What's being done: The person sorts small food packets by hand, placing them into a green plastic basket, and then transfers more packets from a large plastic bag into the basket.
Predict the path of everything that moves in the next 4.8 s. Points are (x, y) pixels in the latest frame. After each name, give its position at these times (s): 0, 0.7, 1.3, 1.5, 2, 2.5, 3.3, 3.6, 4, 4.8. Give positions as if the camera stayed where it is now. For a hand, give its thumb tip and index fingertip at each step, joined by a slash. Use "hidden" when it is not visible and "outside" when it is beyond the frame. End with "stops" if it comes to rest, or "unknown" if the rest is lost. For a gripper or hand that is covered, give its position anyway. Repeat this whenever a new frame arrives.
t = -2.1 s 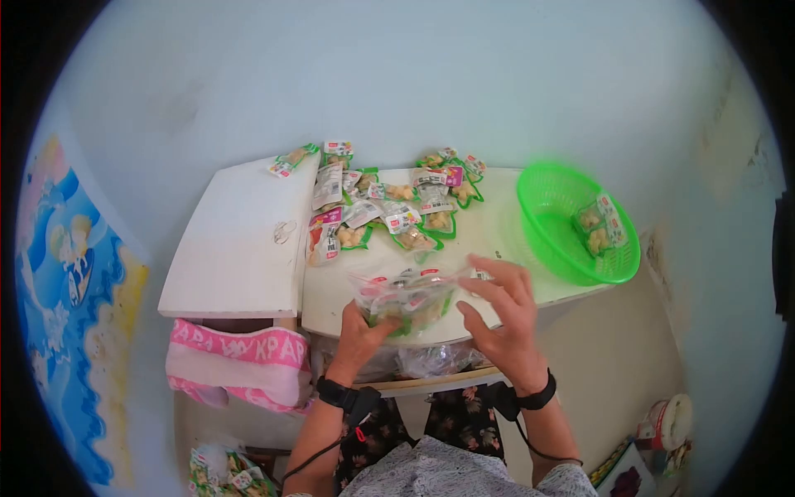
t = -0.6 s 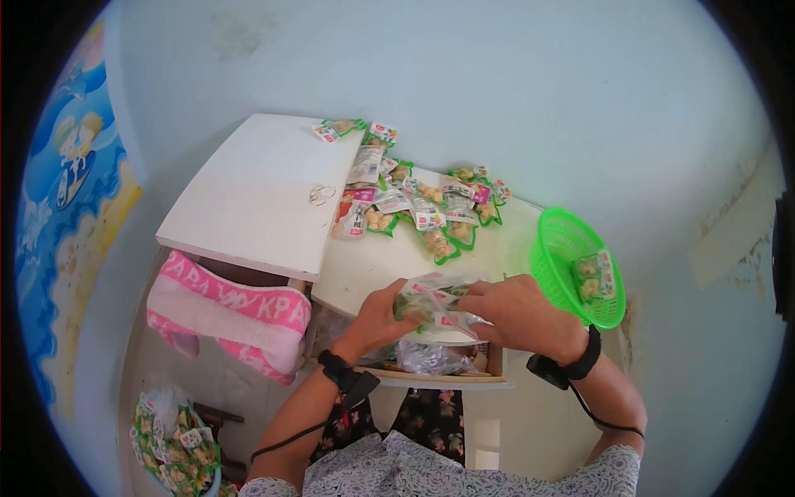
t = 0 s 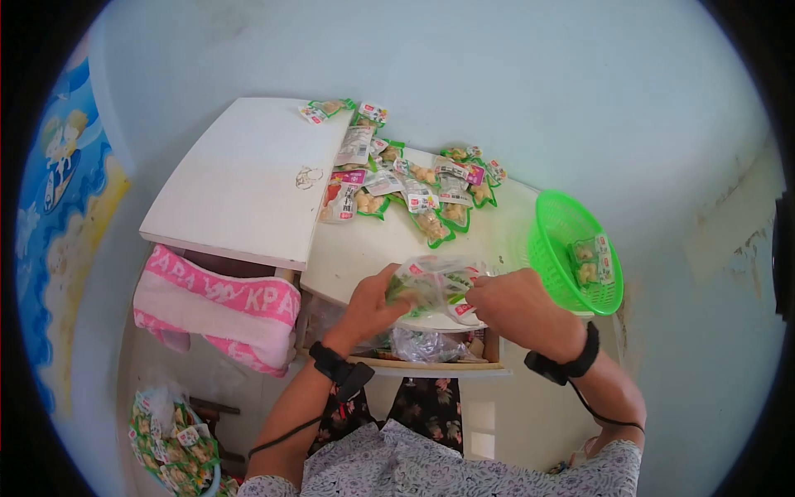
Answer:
clear zip bag filled with snack packets: (435, 287) (425, 285) (435, 280) (439, 283) (438, 292) (442, 292) (427, 293) (412, 290) (440, 283) (430, 281)
left hand: (412, 304)/(409, 274) (411, 311)/(410, 272) (422, 311)/(416, 277) (421, 309)/(416, 276) (422, 312)/(420, 281) (419, 309)/(418, 285) (420, 315)/(421, 280) (422, 313)/(416, 264) (422, 311)/(420, 282) (426, 311)/(422, 285)
right hand: (487, 303)/(489, 305) (454, 294)/(458, 286) (473, 270)/(478, 266) (487, 283)/(492, 272) (480, 293)/(476, 284) (488, 294)/(487, 288) (451, 279)/(454, 274) (427, 273)/(433, 273) (469, 263)/(465, 240) (482, 304)/(503, 233)

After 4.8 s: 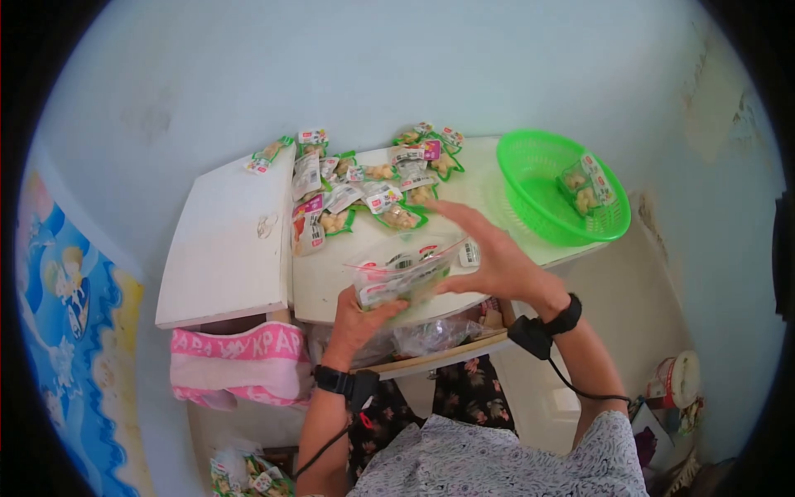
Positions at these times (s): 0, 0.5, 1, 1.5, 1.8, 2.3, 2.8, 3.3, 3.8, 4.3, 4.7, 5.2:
clear zip bag filled with snack packets: (401, 276) (397, 275) (397, 270) (396, 262) (396, 261) (404, 261) (421, 268) (411, 256) (401, 256) (394, 274) (395, 264) (401, 258)
left hand: (406, 306)/(396, 282) (395, 294)/(385, 270) (386, 283)/(367, 250) (368, 266)/(369, 252) (349, 249)/(358, 239) (328, 238)/(333, 227) (426, 210)/(423, 191) (329, 230)/(322, 225) (337, 222)/(341, 216) (335, 231)/(338, 221) (341, 227)/(342, 217) (360, 242)/(359, 245)
right hand: (443, 284)/(432, 206) (415, 240)/(413, 232) (402, 227)/(404, 226) (428, 220)/(427, 185) (433, 229)/(422, 226) (447, 201)/(434, 197) (442, 202)/(436, 198) (449, 202)/(445, 199) (452, 202)/(445, 199) (361, 224)/(364, 208) (449, 204)/(451, 201) (442, 230)/(437, 199)

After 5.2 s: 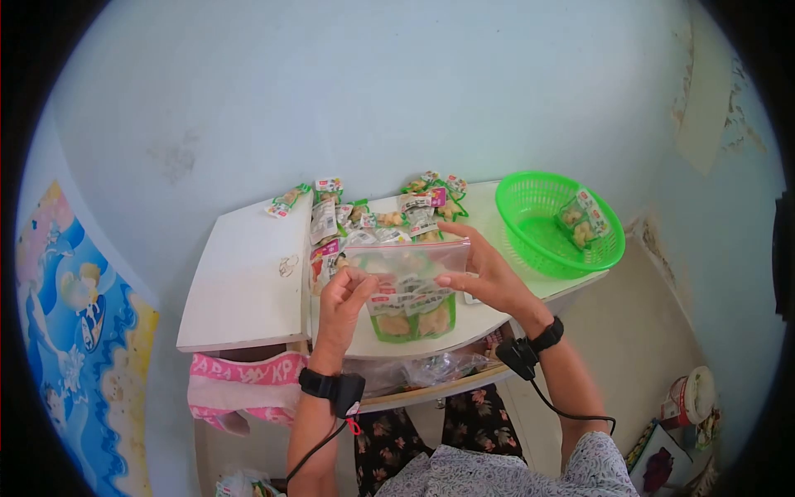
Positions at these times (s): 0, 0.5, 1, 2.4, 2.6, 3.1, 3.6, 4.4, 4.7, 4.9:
clear zip bag filled with snack packets: (409, 293) (411, 303) (419, 314) (564, 187) (586, 217) (585, 234) stops
left hand: (373, 280)/(372, 283) (372, 289)/(348, 261) (401, 322)/(392, 288) (407, 344)/(403, 312) (405, 343)/(404, 312) (406, 340)/(405, 311) (391, 355)/(388, 338) (400, 394)/(390, 371) (418, 389)/(400, 352) (417, 384)/(407, 364)
right hand: (444, 268)/(439, 242) (438, 276)/(444, 297) (445, 286)/(450, 296) (596, 184)/(599, 199) (604, 210)/(608, 221) (606, 225)/(610, 215) (508, 347)/(504, 339) (472, 361)/(470, 361) (491, 349)/(485, 343) (483, 357)/(482, 347)

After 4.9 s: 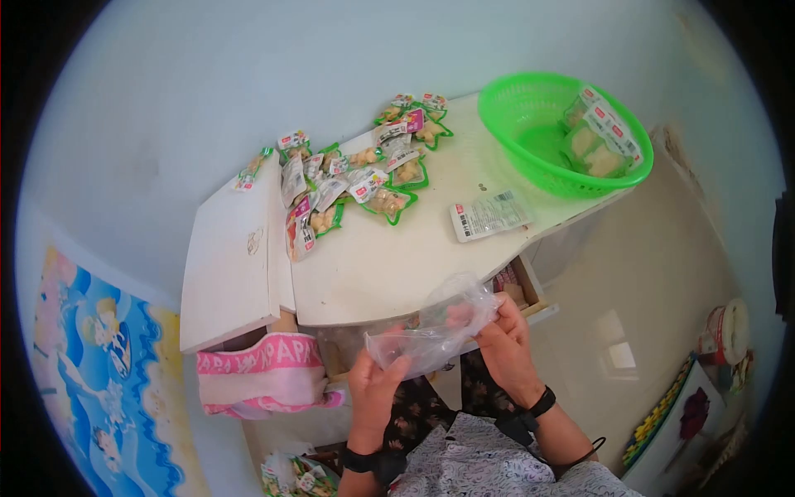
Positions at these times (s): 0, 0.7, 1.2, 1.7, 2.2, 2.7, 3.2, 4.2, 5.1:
clear plastic zip bag: (432, 329) (428, 382) (409, 339) (426, 323) (429, 332) (422, 345) (412, 333) (443, 361) (409, 335)
left hand: (399, 358)/(390, 331) (357, 355)/(361, 345) (340, 347)/(338, 331) (341, 339)/(343, 342) (374, 367)/(367, 322) (397, 413)/(394, 392) (354, 384)/(364, 372) (425, 421)/(455, 404) (335, 377)/(346, 327)
right hand: (477, 317)/(475, 304) (474, 365)/(451, 325) (489, 303)/(483, 282) (500, 294)/(504, 268) (497, 305)/(504, 273) (497, 318)/(491, 306) (508, 317)/(504, 307) (503, 299)/(481, 304) (475, 325)/(472, 312)

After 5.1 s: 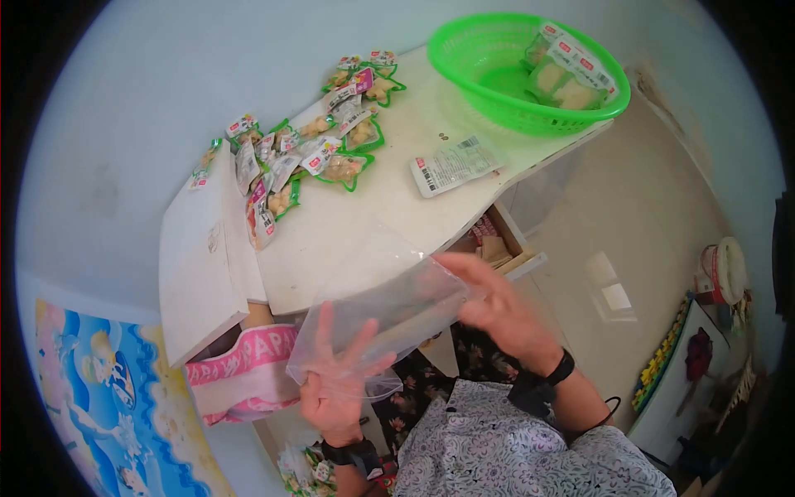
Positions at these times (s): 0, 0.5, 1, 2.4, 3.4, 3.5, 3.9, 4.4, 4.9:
clear plastic zip bag: (379, 311) (357, 272) (285, 260) (289, 266) (294, 266) (294, 269) (304, 265) (322, 254) (318, 271)
green-edged snack packet: (337, 164) (337, 164) (337, 164) (322, 164) (379, 173) (385, 174) (415, 210) (426, 216) (402, 245)
left hand: (308, 369)/(312, 312) (307, 321)/(294, 295) (297, 330)/(298, 312) (372, 250)/(350, 252) (357, 259)/(349, 262) (352, 259)/(346, 262) (358, 253)/(353, 256) (381, 242)/(382, 247) (390, 231)/(384, 231)
right hand: (449, 290)/(444, 275) (432, 249)/(434, 218) (361, 306)/(359, 264) (332, 162)/(318, 148) (373, 145)/(387, 143) (387, 141)/(401, 141) (450, 182)/(454, 199) (459, 194)/(461, 208) (424, 245)/(431, 235)

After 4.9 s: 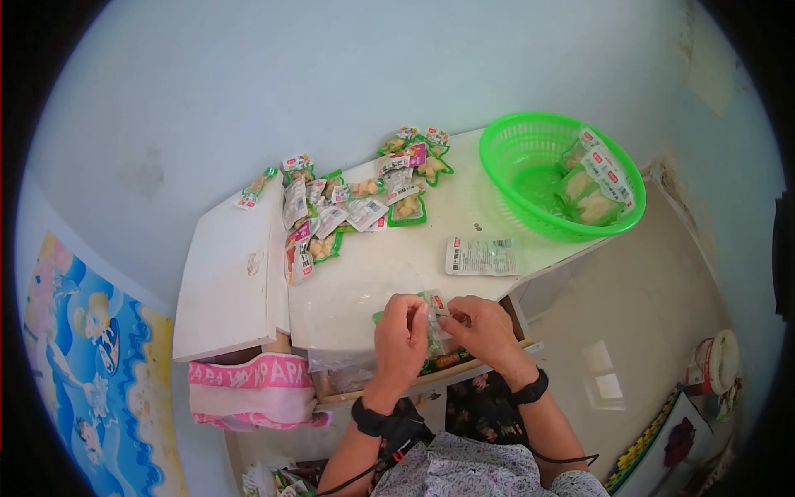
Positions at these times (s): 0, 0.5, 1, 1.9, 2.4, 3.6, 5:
clear plastic zip bag: (354, 323) (382, 328) (384, 324) (392, 314) (392, 310) (363, 315) (372, 307)
green-edged snack packet: (425, 316) (410, 321) (391, 332) (376, 333) (374, 337) (356, 347) (373, 337)
green-edged snack packet: (405, 204) (405, 204) (405, 204) (412, 197) (413, 198) (474, 296) (391, 287)
left hand: (421, 305)/(416, 303) (406, 278)/(404, 256) (427, 250)/(417, 229) (428, 215)/(399, 207) (403, 221)/(397, 198) (417, 323)/(406, 309) (351, 338)/(315, 295)
right hand: (445, 320)/(452, 313) (447, 307)/(449, 307) (410, 316)/(409, 314) (438, 280)/(441, 282) (442, 278)/(442, 281) (496, 302)/(487, 293) (414, 287)/(423, 281)

